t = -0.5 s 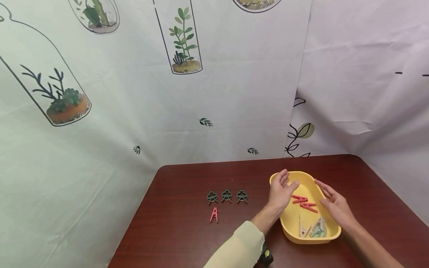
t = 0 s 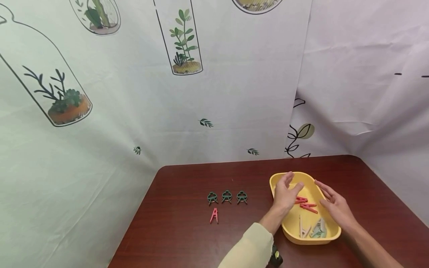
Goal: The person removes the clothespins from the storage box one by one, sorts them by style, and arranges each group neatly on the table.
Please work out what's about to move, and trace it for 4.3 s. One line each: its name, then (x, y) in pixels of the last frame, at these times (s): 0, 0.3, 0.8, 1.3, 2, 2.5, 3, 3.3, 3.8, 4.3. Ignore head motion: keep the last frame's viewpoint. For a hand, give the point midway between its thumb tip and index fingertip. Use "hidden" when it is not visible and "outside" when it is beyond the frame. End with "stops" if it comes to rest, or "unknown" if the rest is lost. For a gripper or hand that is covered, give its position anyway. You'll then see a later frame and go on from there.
left hand: (298, 179) (301, 182) (300, 188) (302, 195) (305, 200) (306, 201) (303, 200) (302, 201) (305, 201) (307, 196)

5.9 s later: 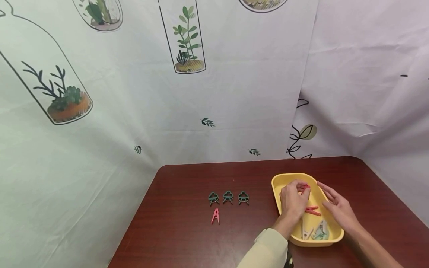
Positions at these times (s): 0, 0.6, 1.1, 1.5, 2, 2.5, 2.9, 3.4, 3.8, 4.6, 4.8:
red clothespin: (306, 188) (308, 186) (310, 185) (306, 183) (285, 177) (263, 181) (244, 185) (234, 195) (231, 202) (230, 212) (230, 213)
left hand: (309, 188) (312, 185) (313, 185) (307, 181) (285, 174) (262, 179) (242, 182) (232, 191) (228, 198) (227, 206) (227, 208)

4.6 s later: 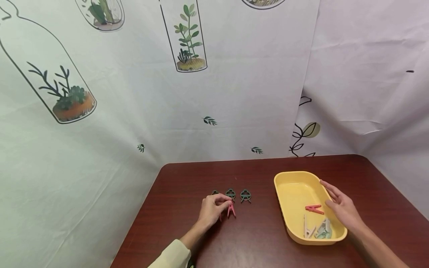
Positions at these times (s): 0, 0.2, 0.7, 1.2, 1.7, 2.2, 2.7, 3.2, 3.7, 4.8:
left hand: (229, 204) (229, 206) (229, 206) (227, 201) (230, 189) (252, 179) (273, 177) (290, 180) (301, 182) (313, 202)

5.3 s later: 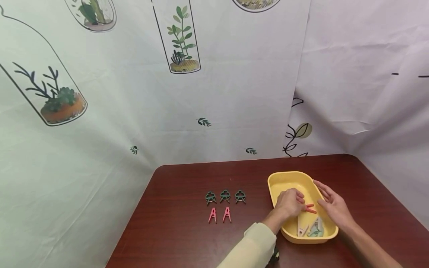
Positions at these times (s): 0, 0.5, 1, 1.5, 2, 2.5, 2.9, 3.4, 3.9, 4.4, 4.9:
red clothespin: (308, 208) (309, 208) (310, 206) (310, 200) (310, 194) (308, 189) (309, 187) (310, 184) (310, 183) (304, 181) (298, 180)
left hand: (306, 207) (307, 209) (307, 206) (308, 201) (307, 194) (306, 188) (306, 185) (305, 183) (304, 181) (299, 178) (292, 178)

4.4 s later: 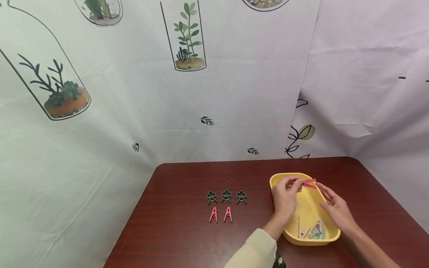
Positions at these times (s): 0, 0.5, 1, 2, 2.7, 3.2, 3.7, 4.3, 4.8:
red clothespin: (308, 183) (302, 182) (282, 176) (253, 188) (245, 201) (244, 209) (244, 214) stops
left hand: (303, 180) (296, 179) (278, 177) (248, 185) (240, 197) (241, 204) (243, 207) (243, 209) (241, 205)

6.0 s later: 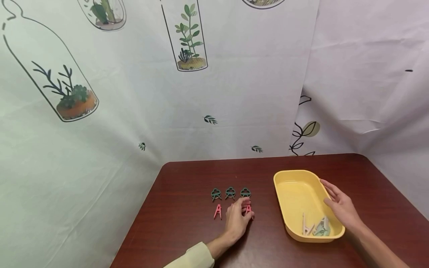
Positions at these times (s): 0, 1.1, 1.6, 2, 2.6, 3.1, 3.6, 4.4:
left hand: (250, 209) (266, 184) (288, 183) (301, 183) (312, 190) (322, 205) (327, 215) (330, 222)

